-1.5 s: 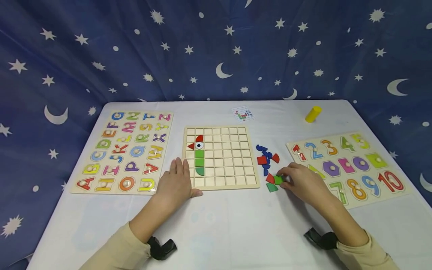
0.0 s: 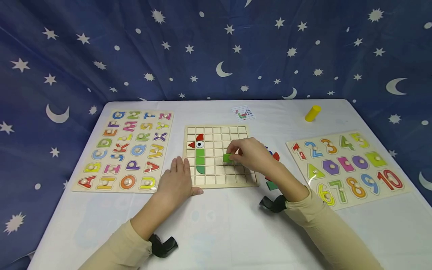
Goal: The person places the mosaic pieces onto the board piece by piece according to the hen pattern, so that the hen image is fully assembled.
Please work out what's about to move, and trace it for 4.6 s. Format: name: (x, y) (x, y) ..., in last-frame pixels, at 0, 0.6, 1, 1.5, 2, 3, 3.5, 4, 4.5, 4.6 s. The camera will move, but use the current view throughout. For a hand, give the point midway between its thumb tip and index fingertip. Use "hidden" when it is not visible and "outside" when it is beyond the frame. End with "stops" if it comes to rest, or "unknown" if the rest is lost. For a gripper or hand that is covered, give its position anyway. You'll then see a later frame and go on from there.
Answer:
light green square tile: (227, 158) (211, 160) stops
right hand: (228, 157) (212, 158) (209, 157) (209, 156) (208, 161) (260, 137) (269, 146) (267, 151) (264, 166) (265, 171)

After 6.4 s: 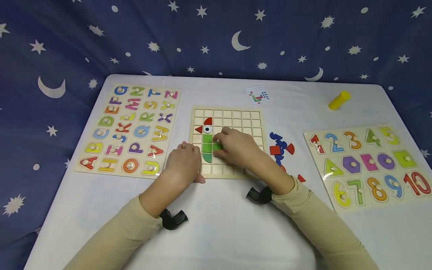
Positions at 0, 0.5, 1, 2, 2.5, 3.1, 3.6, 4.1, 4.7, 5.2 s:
light green square tile: (216, 148) (217, 149) (217, 148) (217, 157) stops
dark green quarter-circle tile: (283, 180) (283, 180) (283, 180) (283, 180) (283, 180) (283, 180) (283, 180) (281, 179) (254, 160) (229, 154)
right hand: (213, 148) (215, 150) (215, 148) (215, 155) (217, 158) (228, 150) (279, 179) (281, 182) (254, 160) (230, 155)

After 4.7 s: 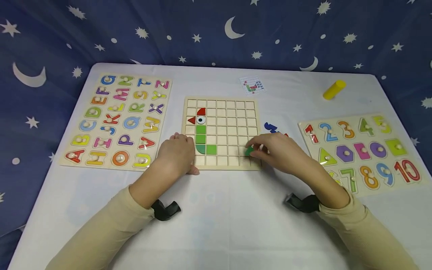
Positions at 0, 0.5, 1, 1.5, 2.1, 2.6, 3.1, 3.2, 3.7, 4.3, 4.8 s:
dark green quarter-circle tile: (248, 151) (223, 146) (221, 149) stops
right hand: (248, 152) (223, 147) (220, 148) (220, 149) (220, 149) (223, 147) (222, 164) (222, 165) (259, 158) (289, 171) (289, 169)

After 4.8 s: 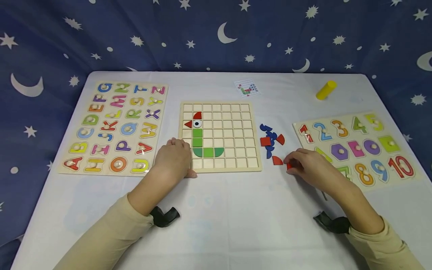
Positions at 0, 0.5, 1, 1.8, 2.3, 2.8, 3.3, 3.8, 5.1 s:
red triangle tile: (289, 167) (289, 164) (289, 160) (255, 154) (211, 162) (209, 164) stops
right hand: (285, 169) (285, 168) (285, 167) (255, 154) (211, 161) (208, 163) (208, 164) (207, 164) (215, 155)

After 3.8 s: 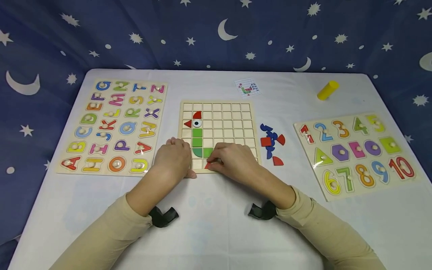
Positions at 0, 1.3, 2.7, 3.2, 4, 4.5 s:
red quarter-circle tile: (281, 140) (281, 140) (284, 134) (286, 123) (211, 136) (208, 140)
right hand: (207, 165) (215, 156) (281, 140) (279, 126) (209, 136) (205, 139)

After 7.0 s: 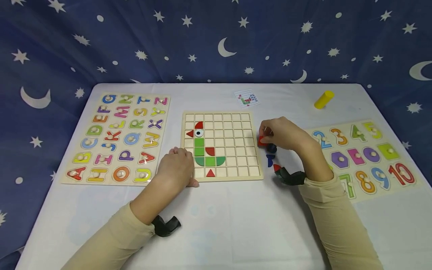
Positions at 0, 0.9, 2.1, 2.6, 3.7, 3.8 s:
red square tile: (261, 141) (221, 149) stops
right hand: (260, 140) (219, 146) (223, 146) (265, 161) (274, 173) (274, 173)

